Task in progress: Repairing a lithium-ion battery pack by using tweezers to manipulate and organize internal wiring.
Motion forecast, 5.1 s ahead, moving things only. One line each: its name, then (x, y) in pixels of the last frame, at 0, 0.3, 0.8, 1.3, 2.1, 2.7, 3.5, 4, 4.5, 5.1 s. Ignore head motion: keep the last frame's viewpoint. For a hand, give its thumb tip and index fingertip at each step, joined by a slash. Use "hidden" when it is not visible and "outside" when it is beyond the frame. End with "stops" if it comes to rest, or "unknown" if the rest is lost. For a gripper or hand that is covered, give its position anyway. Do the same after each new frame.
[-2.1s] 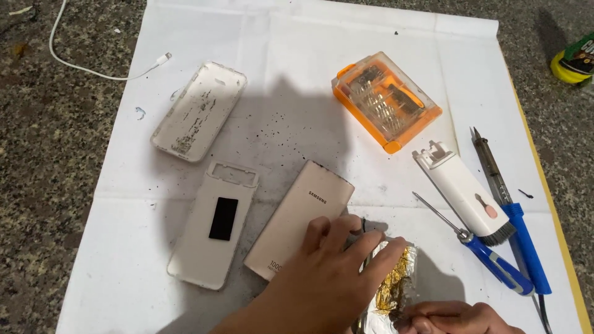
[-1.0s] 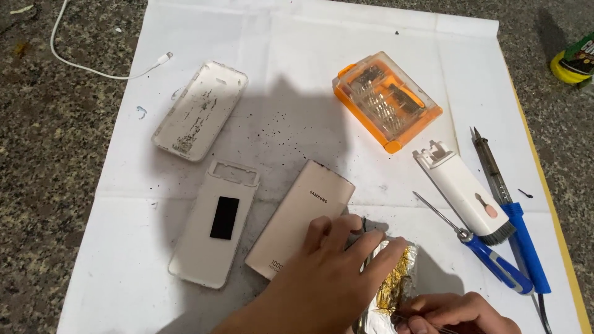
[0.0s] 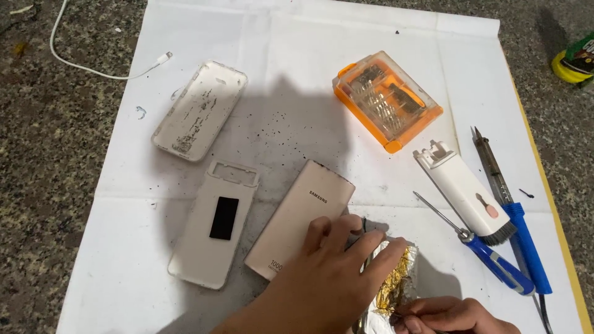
metal tweezers: (434, 327) (428, 328) (433, 330) (438, 327) (444, 318) (445, 318) (442, 317) (444, 317) (445, 317) (438, 323)
small black wire piece: (364, 225) (364, 225) (364, 225) (364, 225) (359, 253) (417, 278) (422, 289) (420, 293) (412, 278) (415, 289)
left hand: (370, 269)/(394, 243) (370, 272)/(394, 241) (367, 277)/(394, 244) (373, 301)/(386, 226) (359, 255)/(353, 256) (393, 288)/(395, 296) (395, 285)/(392, 297) (392, 287)/(390, 301) (387, 278)/(386, 292) (390, 297)/(385, 307)
right hand: (411, 332)/(402, 333) outside/(399, 327) outside/(406, 326) (424, 330)/(413, 322) (424, 324)/(432, 312) outside/(419, 324) outside/(428, 313) unknown

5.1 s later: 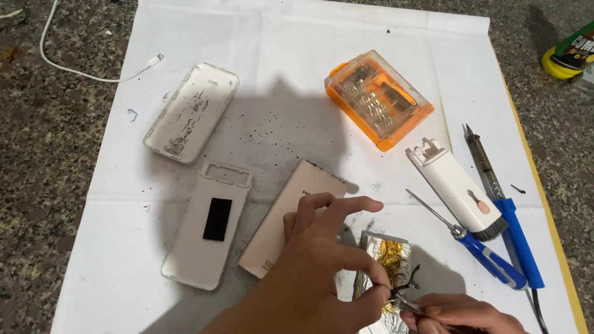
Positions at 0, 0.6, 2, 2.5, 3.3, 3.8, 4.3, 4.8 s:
metal tweezers: (431, 318) (430, 316) (446, 315) (445, 315) (437, 312) stops
small black wire piece: (405, 285) (404, 281) (358, 222) stops
left hand: (380, 294)/(375, 303) (379, 290)/(377, 298) (361, 304)/(380, 243) (356, 290)/(379, 242) (361, 332)/(386, 242) (366, 326)/(385, 242) (366, 331)/(386, 242) (361, 331)/(385, 241)
right hand: (420, 325)/(422, 313) (421, 322)/(412, 322) (424, 313)/(426, 306) (422, 311)/(426, 307) (420, 317)/(430, 312) (421, 313)/(436, 309) (419, 315)/(441, 312) (411, 315)/(437, 315)

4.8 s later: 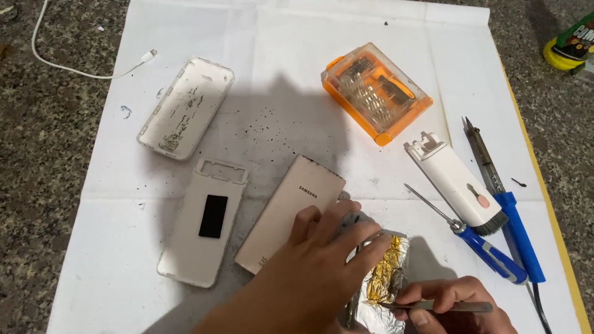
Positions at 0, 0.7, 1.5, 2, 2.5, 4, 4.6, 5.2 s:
metal tweezers: (436, 306) (439, 306) (436, 304) (433, 322) (433, 322) (448, 312) (440, 313) (432, 315)
small black wire piece: (356, 219) (356, 219) (356, 219) (356, 219) (356, 219) (399, 272) (406, 280) (405, 280)
left hand: (361, 328)/(383, 238) (361, 331)/(385, 238) (359, 333)/(385, 237) outside/(385, 236) outside/(387, 236) (379, 280)/(375, 283) (383, 290)/(382, 290) (381, 290)/(379, 294)
right hand: (411, 312)/(437, 312) (417, 311)/(440, 313) (410, 309)/(435, 310) (405, 327)/outside (411, 328)/outside (439, 320)/(467, 329) (439, 325)/(459, 328) (424, 323)/(443, 328)

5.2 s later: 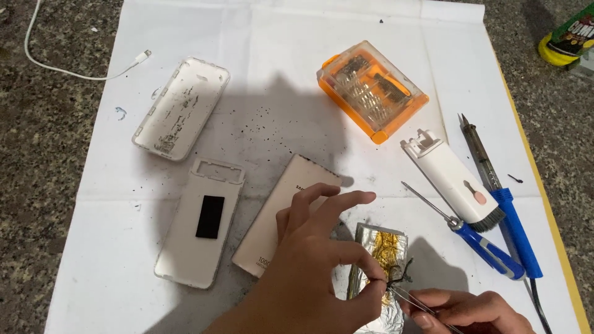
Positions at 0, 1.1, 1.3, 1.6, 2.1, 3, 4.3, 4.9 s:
metal tweezers: (430, 312) (436, 313) (445, 295) (446, 296) (469, 301) (467, 296) stops
silver battery pack with gold tape: (379, 278) (379, 278) (379, 278) (379, 278) (380, 280) (378, 291) stops
small black wire piece: (401, 277) (390, 267) (357, 241) (348, 233) (350, 231) (353, 226) stops
left hand: (377, 288)/(376, 291) (370, 271)/(370, 272) (343, 253)/(339, 254) (335, 244)/(328, 249) (378, 318)/(378, 236) (359, 296)/(389, 241) (365, 294)/(387, 239) (364, 291)/(386, 239)
right hand: (421, 320)/(440, 324) (416, 312)/(434, 311) (426, 293)/(437, 287) (427, 290)/(433, 284) (436, 287)/(421, 272) (436, 291)/(439, 288) stops

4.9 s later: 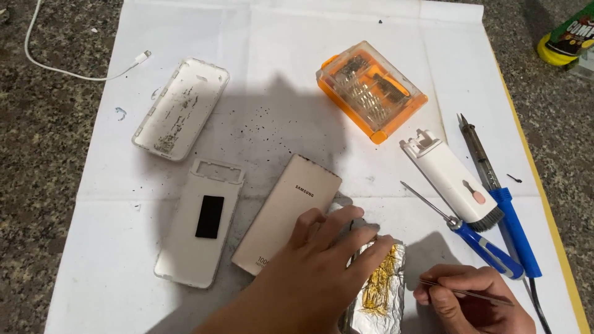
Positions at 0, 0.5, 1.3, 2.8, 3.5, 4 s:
metal tweezers: (465, 292) (460, 289) (459, 293) (448, 295) stops
left hand: (363, 290)/(385, 239) (368, 302)/(384, 239) (351, 320)/(370, 233) (348, 273)/(368, 258) (340, 282)/(368, 258) (349, 272)/(367, 257)
right hand: (434, 289)/(438, 290) (430, 288)/(437, 289) (421, 287)/(423, 274) (421, 295)/(424, 294) (426, 290)/(424, 296) (426, 292)/(428, 292)

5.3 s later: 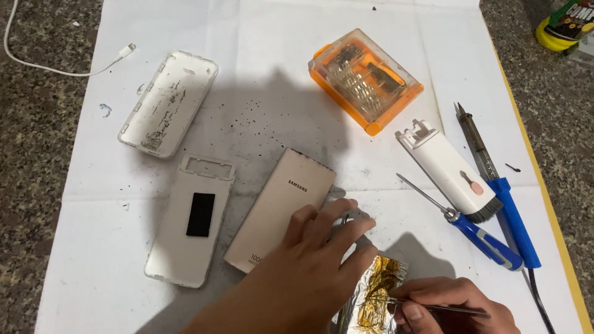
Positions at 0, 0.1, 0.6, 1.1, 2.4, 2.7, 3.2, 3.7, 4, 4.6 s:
right hand: (400, 304)/(406, 303) (401, 304)/(406, 304) (403, 300)/(407, 313) (403, 298)/(405, 308) (403, 309)/(408, 314) (404, 312)/(417, 313) stops

